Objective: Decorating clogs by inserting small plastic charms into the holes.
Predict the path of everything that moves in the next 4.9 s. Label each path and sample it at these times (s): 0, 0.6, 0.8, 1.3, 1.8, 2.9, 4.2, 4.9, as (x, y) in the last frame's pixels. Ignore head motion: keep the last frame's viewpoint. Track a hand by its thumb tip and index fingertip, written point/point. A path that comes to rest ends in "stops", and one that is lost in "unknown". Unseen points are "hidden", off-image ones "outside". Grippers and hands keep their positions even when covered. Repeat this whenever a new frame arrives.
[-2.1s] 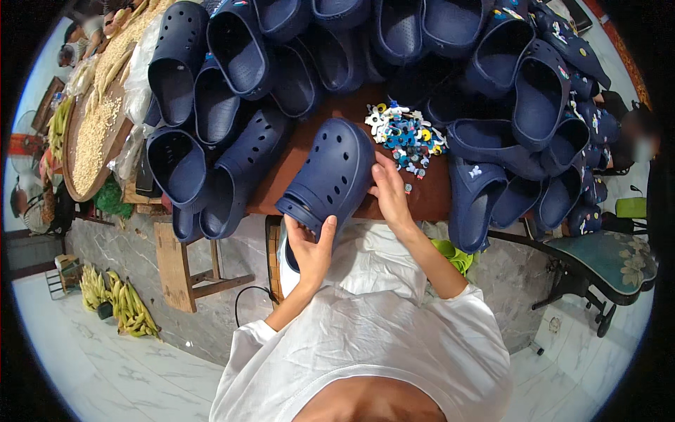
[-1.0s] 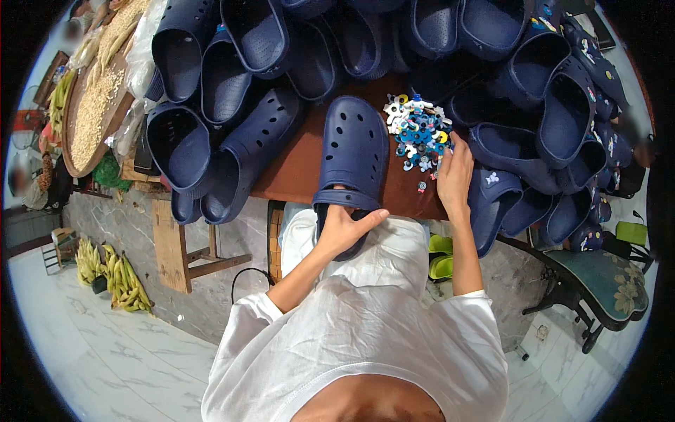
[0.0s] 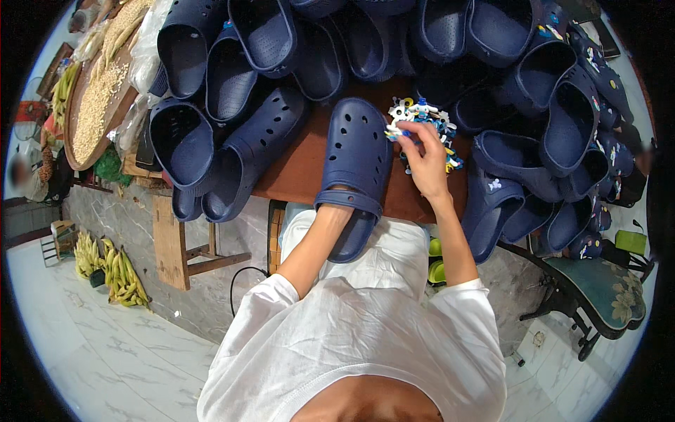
white long-eared character charm: (395, 130) (373, 131) stops
small round teal and red charm: (424, 191) (424, 191) (424, 191) (424, 191) hidden (411, 191) (383, 177) (381, 176)
right hand: (402, 137)/(402, 125) (375, 133)/(375, 120) (375, 136)/(379, 128) (376, 136)/(382, 130) (374, 140)/(379, 124) (408, 195)/(413, 188) (388, 189)/(385, 175) (386, 201)/(384, 175)

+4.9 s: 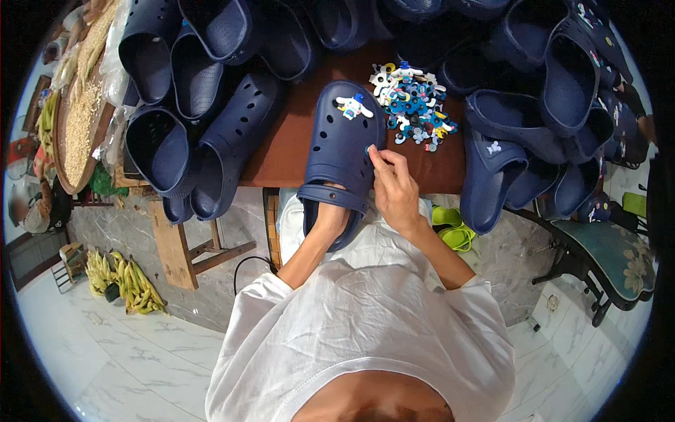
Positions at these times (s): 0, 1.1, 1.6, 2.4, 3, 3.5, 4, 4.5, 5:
navy blue clog: (342, 160) (340, 161) (343, 160) (344, 159) (343, 161) (333, 147) stops
white long-eared character charm: (353, 107) (351, 106) (353, 105) (354, 106) (353, 108) (333, 88) (346, 78) stops
small round teal and red charm: (368, 150) (369, 151) (370, 151) (370, 152) (370, 154) (358, 128) (364, 121) stops
small pale lavender charm: hidden (435, 140) (411, 151) (365, 175) (363, 176) (356, 148) (361, 136) stops
left hand: (346, 170)/(352, 157) (341, 196)/(332, 180) (343, 188)/(337, 170) (349, 194)/(345, 178) (353, 199)/(348, 184) (350, 181)/(348, 164) (356, 163)/(356, 138) (148, 185)/(158, 187) (152, 131)/(128, 134)
right hand: (378, 175)/(371, 148) (438, 149)/(442, 140) (438, 144)/(442, 137) (371, 170)/(368, 164) (369, 180)/(368, 168) (368, 162)/(363, 141) (379, 154)/(374, 127) (404, 155)/(394, 141) (405, 161)/(397, 152)

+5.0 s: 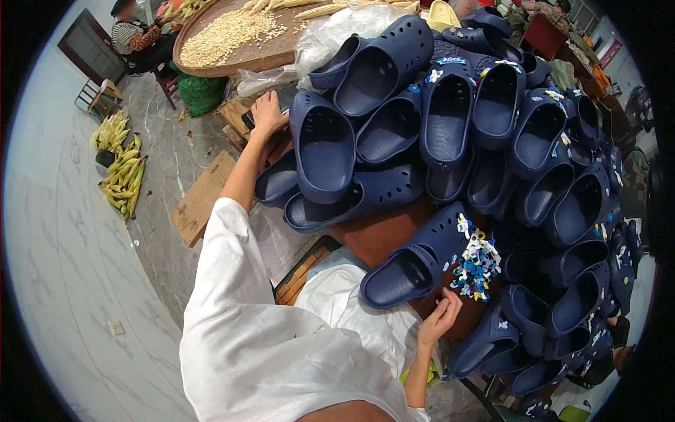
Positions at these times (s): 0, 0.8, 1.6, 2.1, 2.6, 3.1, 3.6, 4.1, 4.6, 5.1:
navy blue clog: (422, 256) (422, 256) (422, 256) (422, 256) (422, 256) (422, 256) (428, 254) (430, 253) (418, 257) (405, 258)
white long-eared character charm: (464, 225) (464, 225) (464, 225) (464, 225) (464, 225) (464, 225) (466, 225) (466, 226) (471, 248) (467, 248)
small pale lavender charm: (446, 266) (446, 266) (446, 266) (446, 266) (446, 266) (446, 266) (448, 265) (448, 267) (441, 286) (436, 287)
blue flower charm: hidden hidden hidden hidden hidden hidden (475, 274) (453, 258) (445, 259) (442, 264)
left hand: (290, 111)/(272, 90) (288, 116)/(271, 93) (289, 116)/(271, 93) (289, 115)/(271, 93) (265, 112)/(257, 91) (333, 208)/(344, 197) (421, 251)/(427, 250) (421, 237)/(436, 236) (423, 269)/(431, 263) (417, 287)/(419, 268)
right hand: (446, 299)/(444, 290) (464, 302)/(471, 296) (462, 301)/(468, 296) (461, 302)/(468, 296) (461, 299)/(468, 293) (464, 273)/(475, 267) (470, 275)/(477, 272) (457, 262)/(459, 255) (449, 260)/(449, 253) (446, 263)/(449, 259)

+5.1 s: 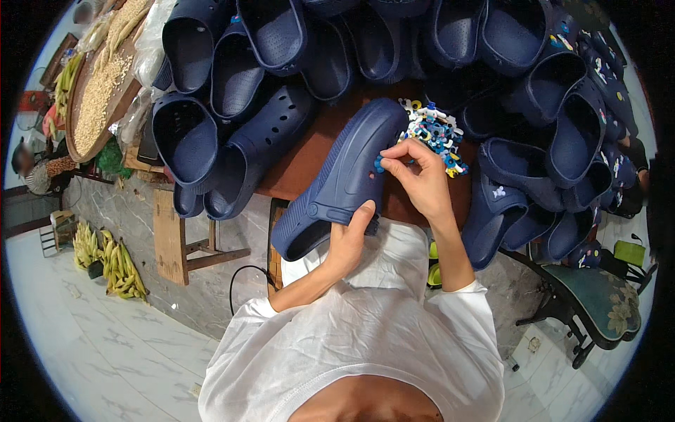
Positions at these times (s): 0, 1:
navy blue clog: (340, 179) (353, 182)
blue flower charm: (379, 165) (355, 157)
left hand: (366, 205)/(361, 181) (333, 183)/(352, 172)

